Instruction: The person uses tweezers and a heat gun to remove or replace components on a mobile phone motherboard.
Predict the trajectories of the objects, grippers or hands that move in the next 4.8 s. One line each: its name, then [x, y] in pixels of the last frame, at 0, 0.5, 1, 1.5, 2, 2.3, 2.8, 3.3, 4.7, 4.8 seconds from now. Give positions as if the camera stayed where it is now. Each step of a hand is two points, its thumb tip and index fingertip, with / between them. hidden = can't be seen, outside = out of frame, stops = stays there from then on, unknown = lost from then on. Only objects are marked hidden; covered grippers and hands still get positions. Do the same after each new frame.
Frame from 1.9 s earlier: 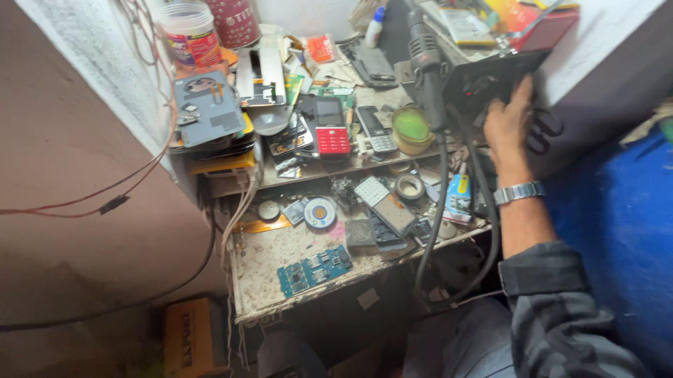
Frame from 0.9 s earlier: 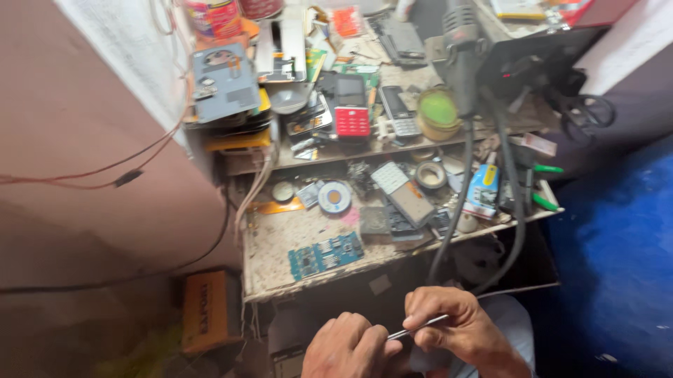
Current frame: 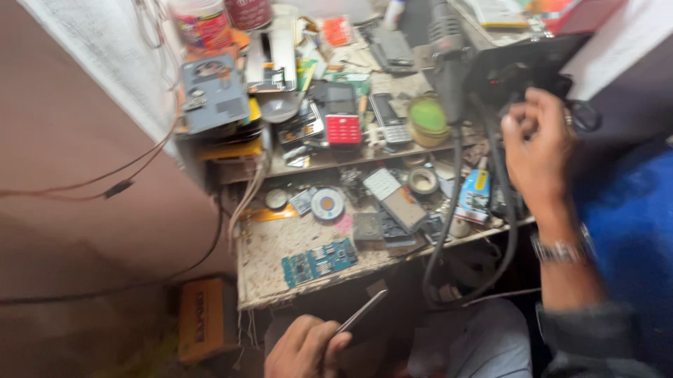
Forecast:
metal tweezers: [355, 317] [454, 274] [534, 191] [495, 145] [458, 121] [441, 111] [442, 111] [444, 112] [325, 267] [326, 268]
round green jar lid: [427, 113] [427, 113] [422, 102] [396, 106] [299, 262] [261, 310] [265, 323] [263, 324] [272, 313] [271, 313]
left hand: [350, 335]/[336, 331] [422, 311]/[413, 298] [421, 135]/[421, 125] [379, 128]/[374, 130] [271, 320]/[282, 276] [241, 354]/[249, 331] [245, 362]/[252, 347] [247, 366]/[251, 350] [257, 361]/[261, 330] [257, 363]/[260, 329]
right hand: [502, 130]/[515, 107] [459, 281]/[438, 281] [532, 216]/[538, 201] [497, 151]/[506, 141] [432, 111]/[438, 106] [434, 115]/[441, 106] [432, 112]/[443, 110] [448, 104]/[456, 101] [339, 280]/[333, 271] [340, 281]/[334, 272]

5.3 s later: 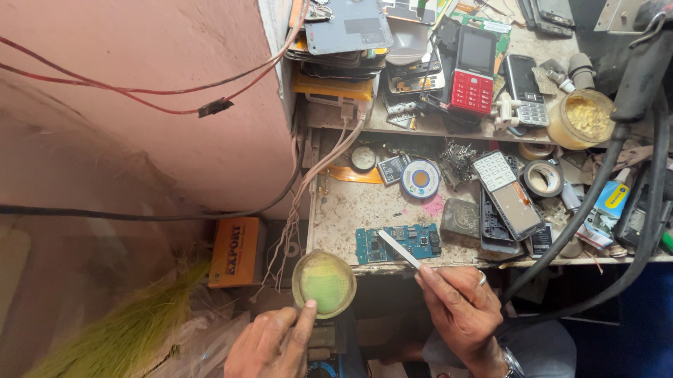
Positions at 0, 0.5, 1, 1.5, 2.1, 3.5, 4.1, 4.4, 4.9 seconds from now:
metal tweezers: [408, 257] [411, 255] [408, 257] [409, 259] [407, 261] [413, 264] [405, 263] [403, 265] [432, 260]
round green jar lid: [324, 285] [339, 228] [344, 214] [344, 215] [342, 211] [584, 111] stops
left hand: [297, 329]/[311, 299] [318, 287]/[327, 245] [329, 264]/[336, 228] [326, 264]/[338, 228] [331, 262]/[343, 232] [435, 157]/[460, 130] [346, 243]/[344, 226] stops
right hand: [421, 276]/[425, 267] [424, 273]/[432, 258] [422, 275]/[427, 264] [420, 278]/[422, 267] [416, 280]/[418, 268] [424, 289]/[429, 274] [412, 286]/[415, 272] [410, 284]/[412, 270] [443, 262]/[438, 253]

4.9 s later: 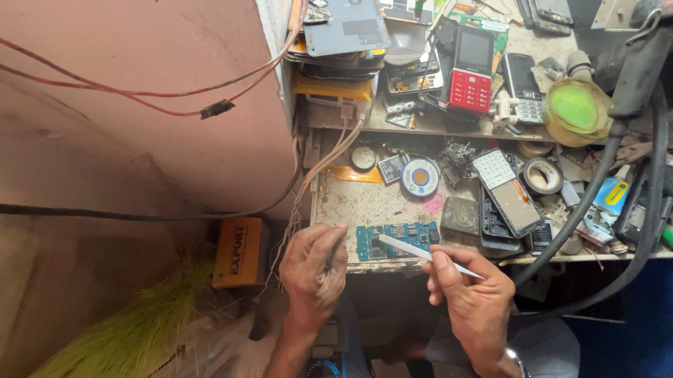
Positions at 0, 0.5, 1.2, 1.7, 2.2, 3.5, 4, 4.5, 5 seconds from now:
metal tweezers: [429, 256] [423, 250] [434, 248] [434, 246] [440, 248] [434, 242] [426, 252] [419, 264] [405, 258]
left hand: [344, 239]/[343, 224] [346, 239]/[343, 224] [345, 238]/[342, 224] [345, 238]/[343, 224] [346, 238]/[342, 224] [347, 238]/[343, 224] [345, 239]/[343, 225] [347, 239]/[345, 225] [362, 244]/[359, 234]
right hand: [440, 259]/[435, 249] [433, 252]/[429, 244] [442, 248]/[438, 240] [441, 246]/[438, 236] [448, 248]/[445, 237] [440, 244]/[436, 233] [431, 254]/[428, 242] [423, 273]/[429, 259] [417, 275]/[418, 263]

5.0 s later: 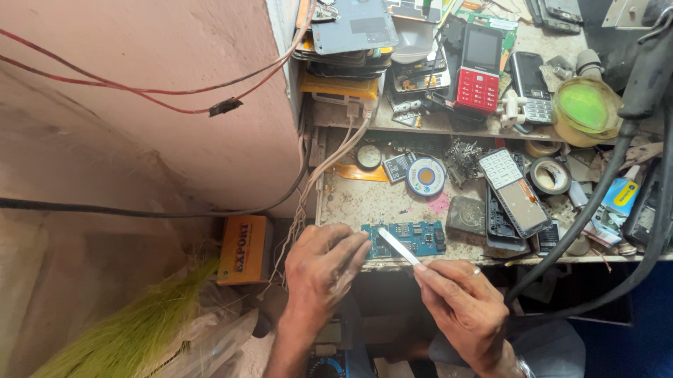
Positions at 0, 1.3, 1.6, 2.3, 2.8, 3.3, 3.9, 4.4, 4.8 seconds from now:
metal tweezers: [410, 258] [467, 221] [442, 218] [441, 217] [444, 223] stops
left hand: [367, 243]/[364, 234] [360, 334]/[358, 322] [360, 344]/[359, 333] [355, 340]/[358, 329] stops
right hand: [422, 276]/[424, 263] [454, 239]/[450, 218] [420, 224]/[419, 210] [418, 225]/[417, 212] [426, 231]/[427, 219] stops

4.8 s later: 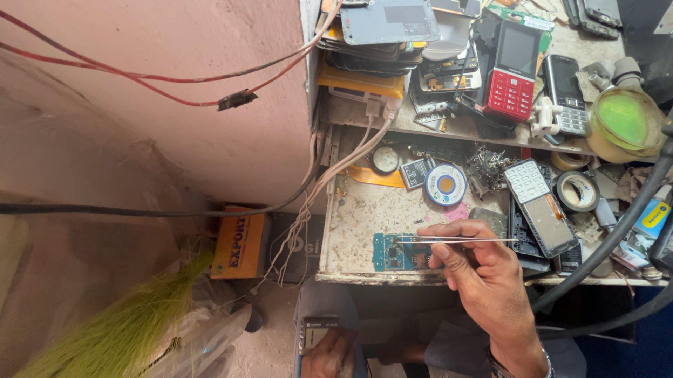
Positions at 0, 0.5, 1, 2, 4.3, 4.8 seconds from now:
metal tweezers: [459, 240] [459, 240] [459, 240] [412, 345] hidden hidden
right hand: [438, 247]/[435, 233] [440, 247]/[436, 233] [440, 246]/[438, 233] [401, 355]/[409, 340] outside outside

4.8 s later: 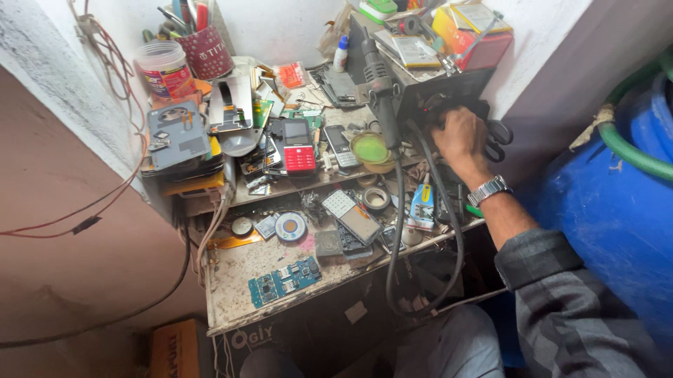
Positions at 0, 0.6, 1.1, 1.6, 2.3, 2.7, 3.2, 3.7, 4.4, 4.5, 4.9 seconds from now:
metal tweezers: hidden hidden hidden hidden hidden hidden [298, 365] [313, 376] hidden hidden hidden
dark gray heat gun: [382, 90] [382, 90] [376, 91] [337, 176] [329, 301] [322, 263] [245, 237] [236, 234] [240, 236] stops
right hand: [429, 125]/[442, 119] [430, 131]/[443, 112] [383, 123]/[399, 110] [376, 249]/[386, 221] [327, 377]/[339, 337] [331, 274]/[343, 236] [218, 214]/[238, 194] [207, 217]/[225, 197] [212, 215]/[230, 197] [211, 216]/[229, 197] [211, 221]/[229, 201]

